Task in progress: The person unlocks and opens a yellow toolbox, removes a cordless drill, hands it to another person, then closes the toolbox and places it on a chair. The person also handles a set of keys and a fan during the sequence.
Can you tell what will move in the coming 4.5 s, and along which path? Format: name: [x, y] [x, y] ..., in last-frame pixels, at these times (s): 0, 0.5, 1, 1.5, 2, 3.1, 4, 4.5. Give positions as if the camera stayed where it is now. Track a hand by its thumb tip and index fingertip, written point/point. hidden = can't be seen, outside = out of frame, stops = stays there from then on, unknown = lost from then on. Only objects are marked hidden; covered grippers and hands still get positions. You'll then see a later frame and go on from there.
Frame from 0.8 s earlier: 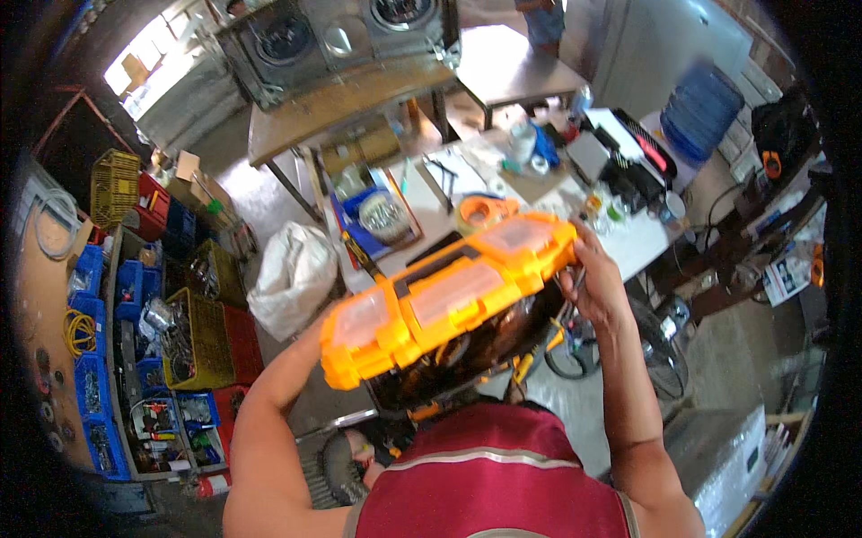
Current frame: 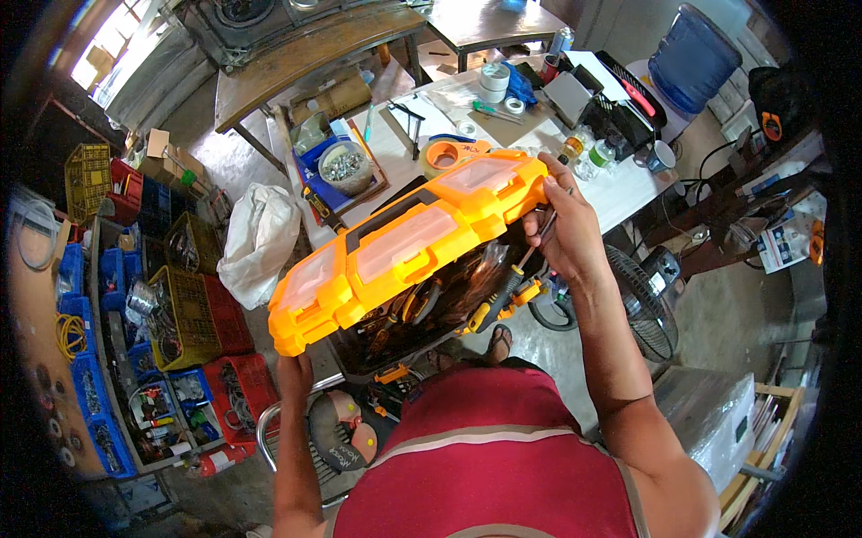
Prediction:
yellow and black toolbox: [418, 276] [418, 269] [416, 267] [414, 264] [418, 267] [452, 257] [413, 266] [418, 235]
black and yellow screwdriver: [504, 291] [510, 286] [508, 284] [504, 281] [407, 310] hidden hidden hidden
black tool tray with hand tools: [388, 398] [388, 398] [388, 398] [388, 398] [388, 398] [411, 414] [378, 441] [373, 362]
left hand: [303, 351]/[298, 338] [413, 298]/[398, 279] [400, 326]/[390, 305] [399, 299]/[387, 289] [411, 320]/[396, 286] [398, 428]/[395, 432] [365, 451]/[358, 444] [377, 384]/[357, 354]
right hand: [550, 178]/[538, 158] [545, 168]/[532, 150] [538, 171]/[527, 152] [539, 174]/[528, 154] [544, 168]/[527, 154] [576, 114]/[574, 94] [530, 119]/[517, 116] [489, 121]/[482, 111]

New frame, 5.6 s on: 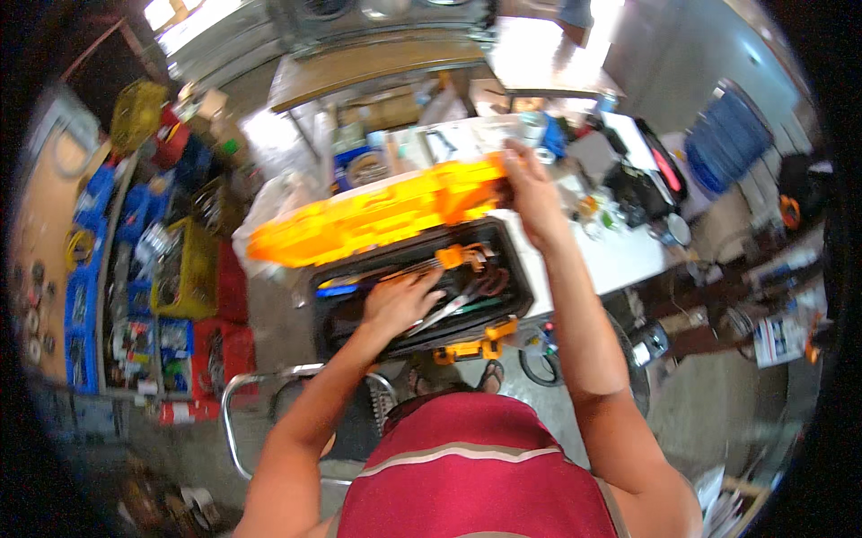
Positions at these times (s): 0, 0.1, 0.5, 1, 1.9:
yellow and black toolbox: [404, 256] [400, 259] [414, 294] stops
left hand: [440, 299]/[435, 270] [445, 306]/[437, 271] [324, 403]/[307, 381] [314, 355]/[319, 348] [348, 372]/[321, 366]
right hand: [505, 153]/[500, 145] [513, 156]/[505, 145] [594, 253]/[594, 238] [553, 294]/[559, 283] [516, 326]/[538, 302]

